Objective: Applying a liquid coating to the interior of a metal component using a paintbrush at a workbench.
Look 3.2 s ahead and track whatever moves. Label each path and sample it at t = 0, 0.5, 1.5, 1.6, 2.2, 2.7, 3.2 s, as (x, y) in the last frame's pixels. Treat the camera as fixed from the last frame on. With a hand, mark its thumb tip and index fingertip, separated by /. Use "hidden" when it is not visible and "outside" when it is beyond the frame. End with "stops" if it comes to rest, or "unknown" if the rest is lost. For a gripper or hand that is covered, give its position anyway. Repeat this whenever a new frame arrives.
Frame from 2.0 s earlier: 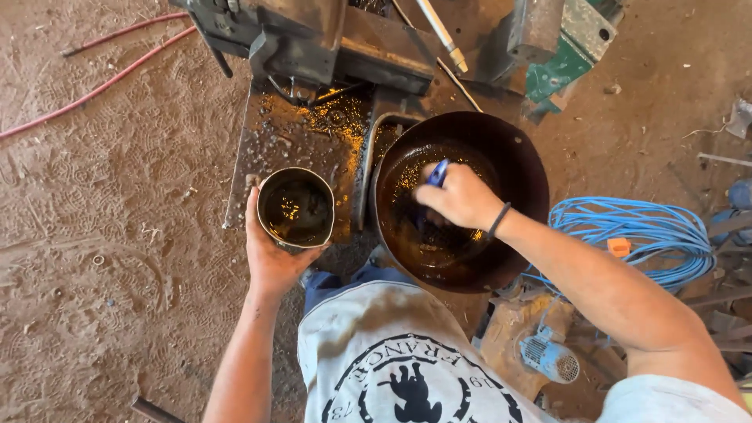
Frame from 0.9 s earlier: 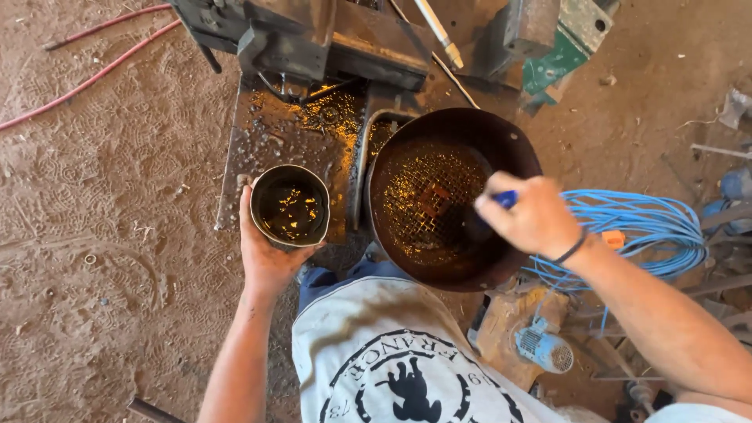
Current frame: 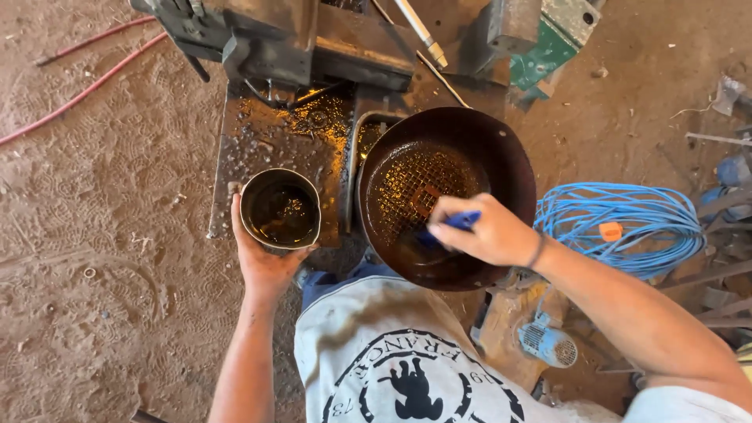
blue-handled paintbrush: (448, 227) (438, 191) (444, 171) (482, 156) (495, 165) (551, 154) (298, 124)
small cup of dark liquid: (280, 210) (281, 209) (282, 204) (279, 204) (279, 205) (297, 179) (283, 156)
left hand: (313, 246)/(229, 198) (316, 243)/(234, 196) (315, 240)/(233, 194) (314, 241)/(231, 196) (326, 239)/(228, 218) (327, 208)/(258, 171) (298, 212)/(218, 147)
right hand: (429, 228)/(438, 236) (419, 195)/(420, 197) (424, 162)/(422, 161) (467, 148)/(475, 144) (487, 163)/(505, 160) (578, 136)/(561, 139) (282, 131)/(289, 96)

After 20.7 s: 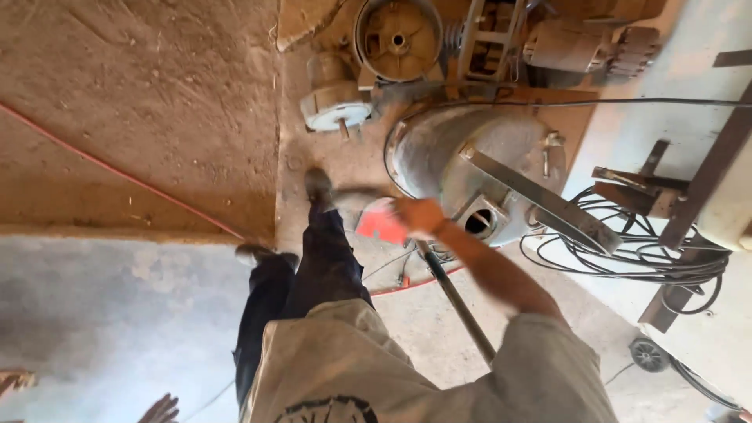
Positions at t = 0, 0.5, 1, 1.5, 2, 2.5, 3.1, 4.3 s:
wire brush: (376, 196) (392, 179) (391, 200) (393, 184) (397, 198) (395, 188) hidden hidden
right hand: (402, 220)/(407, 214) (421, 208)/(427, 203) (416, 215)/(415, 213) (418, 200)/(419, 191) (414, 207)/(421, 199) (397, 202)/(405, 188) (462, 236)/(467, 216) (409, 200)/(433, 205)

